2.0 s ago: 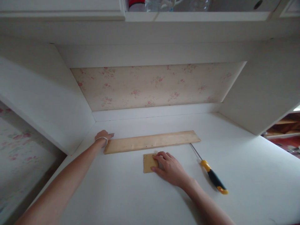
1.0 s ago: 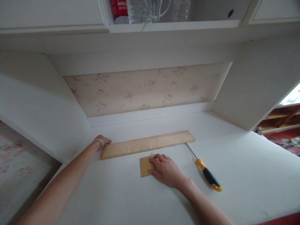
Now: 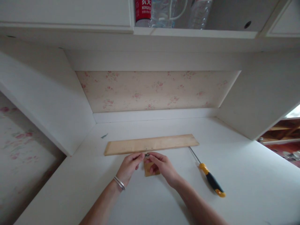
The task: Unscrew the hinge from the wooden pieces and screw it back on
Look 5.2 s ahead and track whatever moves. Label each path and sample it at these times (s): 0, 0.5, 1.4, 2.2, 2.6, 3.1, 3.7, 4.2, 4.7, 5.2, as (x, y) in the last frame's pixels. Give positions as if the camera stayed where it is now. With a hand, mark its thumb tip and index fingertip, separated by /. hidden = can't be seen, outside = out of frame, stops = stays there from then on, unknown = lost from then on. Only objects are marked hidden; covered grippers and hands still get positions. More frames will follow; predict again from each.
small metal hinge: (147, 155) (148, 159) (149, 159) (148, 161) (148, 163) (147, 160) (146, 158) (148, 150) stops
left hand: (145, 155)/(145, 160) (147, 163)/(149, 159) (145, 159)/(146, 159) (145, 161)/(146, 159) (145, 161)/(144, 157) (146, 162)/(144, 158) (144, 160)/(142, 157) (145, 153)/(145, 152) (145, 152)/(145, 153) (145, 152)/(145, 150)
right hand: (150, 155)/(146, 156) (151, 156)/(150, 156) (153, 154)/(154, 156) (153, 156)/(152, 158) (153, 156)/(152, 158) (152, 157)/(153, 155) (151, 159)/(152, 154) (154, 151)/(153, 149) stops

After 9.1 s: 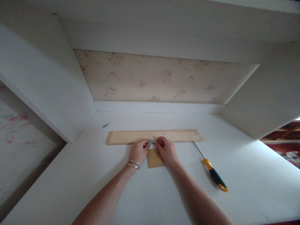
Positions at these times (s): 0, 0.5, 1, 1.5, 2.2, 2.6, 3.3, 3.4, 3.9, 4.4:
yellow and black screwdriver: (210, 168) (210, 168) (210, 168) (210, 168) (212, 170) (218, 174) (197, 176) (198, 176) stops
left hand: (150, 144)/(150, 141) (149, 145)/(150, 141) (149, 145)/(150, 141) (149, 145)/(149, 141) (148, 145)/(149, 142) (149, 146)/(148, 140) (125, 132)/(123, 137) (118, 129)/(116, 135) (101, 127)/(100, 127) (102, 127)/(102, 129)
right hand: (158, 144)/(157, 140) (158, 144)/(157, 140) (158, 144)/(157, 140) (180, 152)/(181, 146) (208, 169)/(210, 167) (214, 173)/(215, 172) (196, 179)/(193, 172) (197, 179)/(194, 172) stops

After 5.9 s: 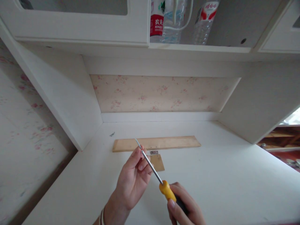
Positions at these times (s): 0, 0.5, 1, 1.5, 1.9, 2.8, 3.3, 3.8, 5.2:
yellow and black screwdriver: hidden (170, 196) (172, 196) (173, 196) (187, 185) (199, 156) (175, 139) (170, 135) (158, 129)
small silver screw: (136, 141) (138, 145) (141, 145) (145, 147) (161, 142) (165, 138) (156, 143) (154, 144) (152, 145)
left hand: (140, 151)/(141, 152) (144, 151)/(144, 150) (145, 153)/(145, 151) (148, 154)/(149, 155) (150, 154)/(149, 156) (151, 147)/(151, 151) (150, 144)/(150, 149) (149, 145)/(149, 149) (151, 148)/(151, 150)

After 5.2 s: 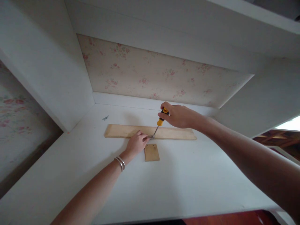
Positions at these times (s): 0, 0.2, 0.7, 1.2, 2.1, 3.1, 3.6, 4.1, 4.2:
right hand: (160, 115)/(162, 111) (162, 119)/(164, 114) (159, 121)/(168, 116) (158, 119)/(164, 113) (154, 114)/(161, 113) (156, 118)/(161, 114) (157, 118)/(162, 114) (159, 118)/(165, 115) (158, 117)/(165, 114)

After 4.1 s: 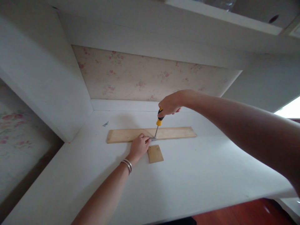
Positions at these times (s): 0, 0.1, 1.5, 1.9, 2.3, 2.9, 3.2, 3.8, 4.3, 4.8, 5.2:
right hand: (159, 119)/(165, 115) (159, 119)/(165, 115) (160, 120)/(163, 115) (157, 119)/(165, 116) (158, 121)/(162, 116) (159, 119)/(159, 114) (161, 121)/(161, 116) (161, 122)/(161, 116) (163, 125)/(158, 117) (161, 123)/(158, 116) (161, 122)/(157, 115)

